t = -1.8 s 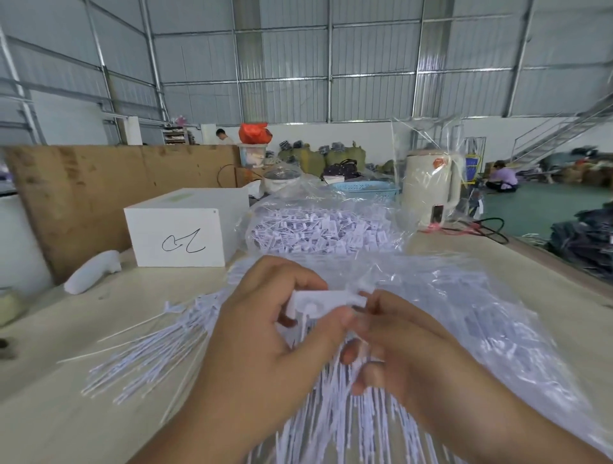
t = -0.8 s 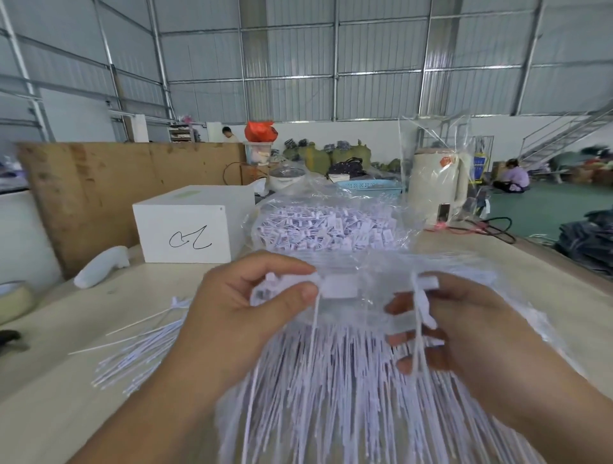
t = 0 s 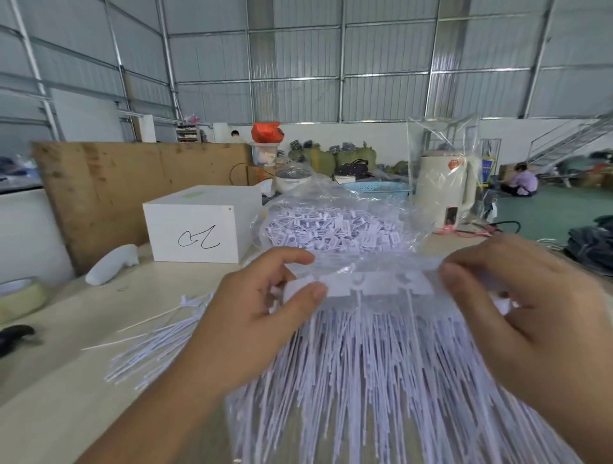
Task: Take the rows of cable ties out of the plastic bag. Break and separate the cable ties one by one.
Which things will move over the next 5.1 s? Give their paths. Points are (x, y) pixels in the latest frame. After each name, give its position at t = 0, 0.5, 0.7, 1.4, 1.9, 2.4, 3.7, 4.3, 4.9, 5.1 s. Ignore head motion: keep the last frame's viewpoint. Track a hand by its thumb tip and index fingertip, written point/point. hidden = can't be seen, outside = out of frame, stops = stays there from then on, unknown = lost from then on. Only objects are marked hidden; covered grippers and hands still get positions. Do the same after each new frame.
white cable tie strip: (378, 286) (372, 313) (372, 316) (357, 328) (319, 308) (369, 356) (364, 358) (345, 351) (341, 320) (330, 314)
left hand: (330, 291)/(322, 267) (309, 318)/(305, 319) (325, 311)/(322, 315) (376, 364)/(331, 362) (363, 300)/(334, 327) (390, 375)/(398, 370) (403, 398)/(390, 355) (391, 390)/(367, 375) (387, 329)/(347, 339) (372, 329)/(337, 333)
right hand: (449, 262)/(438, 275) (467, 290)/(464, 277) (431, 311)/(445, 312) (367, 344)/(371, 345) (409, 296)/(414, 323) (381, 383)/(360, 286) (383, 355)/(368, 326) (377, 366)/(357, 336) (401, 285)/(422, 326) (404, 310)/(400, 291)

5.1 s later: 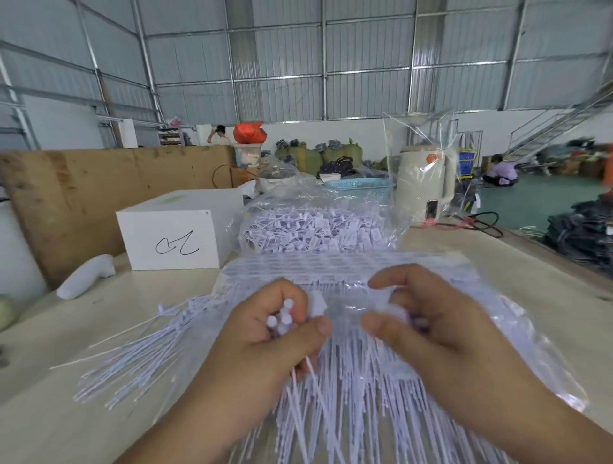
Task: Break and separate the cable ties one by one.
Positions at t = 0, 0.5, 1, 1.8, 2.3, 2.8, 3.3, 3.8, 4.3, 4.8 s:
white cable tie strip: (292, 320) (325, 359) (327, 348) (330, 356) (336, 366) (316, 364) (303, 350) (288, 319) (328, 346) (332, 359)
left hand: (335, 332)/(300, 338) (340, 380)/(351, 377) (367, 371)/(338, 361) (365, 385)/(363, 368) (349, 389)/(380, 376) (353, 389)/(343, 380) (354, 392)/(321, 378) (329, 324)/(295, 331) (338, 373)/(363, 343) (326, 367)/(360, 348)
right hand: (363, 312)/(363, 292) (338, 389)/(325, 307) (346, 339)/(369, 349) (340, 342)/(330, 268) unknown

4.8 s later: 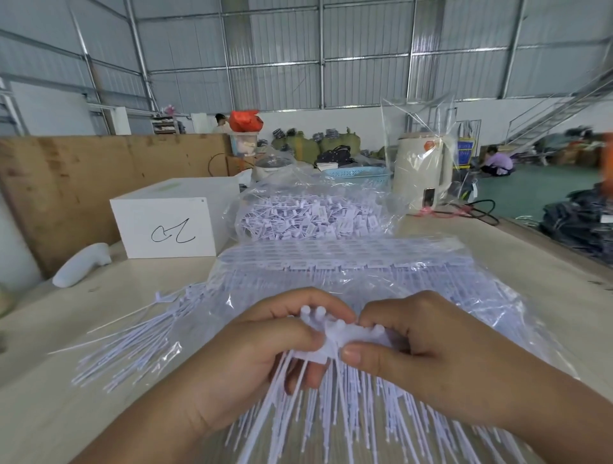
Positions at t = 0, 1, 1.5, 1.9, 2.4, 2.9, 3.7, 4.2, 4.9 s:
white cable tie strip: (328, 339) (290, 307) (317, 338) (306, 318) (290, 295) (319, 365) (276, 288) (319, 360) (309, 340)
left hand: (322, 346)/(355, 328) (340, 318)/(305, 324) (335, 363)/(369, 339) (334, 338)/(335, 328) (322, 308)/(326, 296) (323, 400)/(377, 370) (320, 297)/(307, 291) (333, 394)/(375, 356) (335, 370)/(336, 348)
right hand: (342, 351)/(385, 356) (372, 266)/(404, 309) (342, 347)/(357, 338) (342, 339)/(384, 352) (383, 270)/(389, 279) (337, 388)/(326, 289) (392, 257)/(407, 287) (347, 375)/(341, 320) (335, 334)/(384, 346)

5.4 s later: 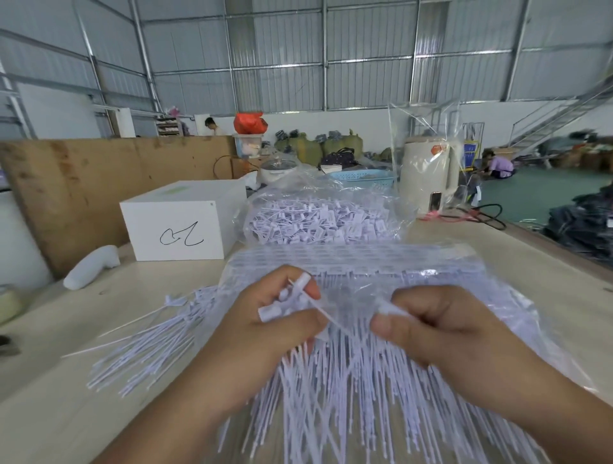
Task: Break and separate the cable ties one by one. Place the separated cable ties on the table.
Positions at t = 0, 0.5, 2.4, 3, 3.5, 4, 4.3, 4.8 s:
white cable tie strip: (292, 306) (333, 360) (326, 374) (300, 294) (314, 343) (326, 304) (208, 283) (188, 299)
left hand: (328, 323)/(321, 309) (362, 386)/(348, 367) (355, 359)/(370, 323) (324, 307)/(317, 235) (331, 281)/(324, 225) (393, 342)/(350, 265) (230, 248)/(220, 256) unknown
right hand: (360, 325)/(422, 351) (347, 396)/(389, 398) (339, 343)/(298, 317) (274, 431)/(276, 311) (309, 378)/(323, 389) (313, 348)/(300, 356) (295, 387)/(303, 410) (321, 354)/(307, 339)

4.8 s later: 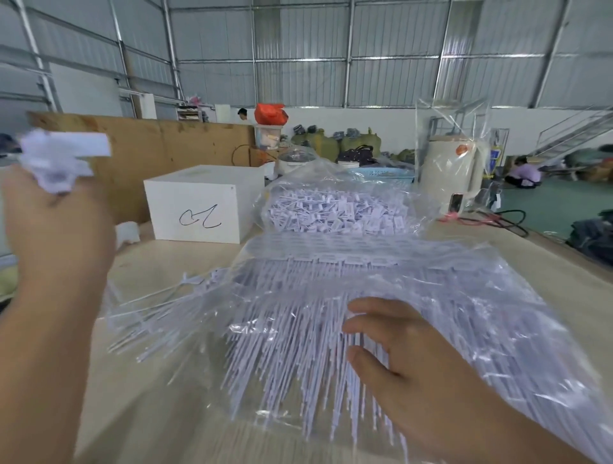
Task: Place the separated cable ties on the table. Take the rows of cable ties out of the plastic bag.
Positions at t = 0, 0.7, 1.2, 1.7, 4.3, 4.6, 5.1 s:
white cable tie strip: (211, 273) (193, 285) (172, 307) stops
white cable tie strip: hidden hidden hidden hidden (295, 339) (308, 382) (364, 311)
clear plastic bag of cable tie rows: (402, 292) (402, 292) (412, 277) (405, 269) (422, 272) stops
right hand: (340, 337)/(325, 322) (339, 363)/(335, 343) (340, 312)/(337, 314) (332, 271)/(330, 239) (341, 368)/(326, 348) (320, 402)/(326, 375) (336, 347)/(332, 279)

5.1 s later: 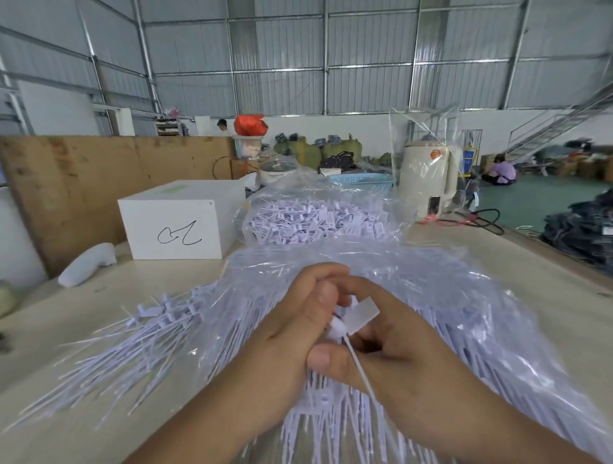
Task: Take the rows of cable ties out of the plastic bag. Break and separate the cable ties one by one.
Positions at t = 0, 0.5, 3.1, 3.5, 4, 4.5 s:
white cable tie strip: (337, 330) (338, 315) (348, 258) (347, 313) (369, 338) (356, 337)
left hand: (326, 289)/(355, 271) (325, 295)/(352, 302) (293, 300)/(303, 305) (319, 318)/(325, 324) (362, 342)/(343, 340) (328, 332)/(317, 329)
right hand: (309, 371)/(305, 299) (349, 309)/(360, 293) (393, 279)/(367, 261) (433, 314)/(374, 271) (344, 351)/(340, 317) (407, 350)/(349, 312)

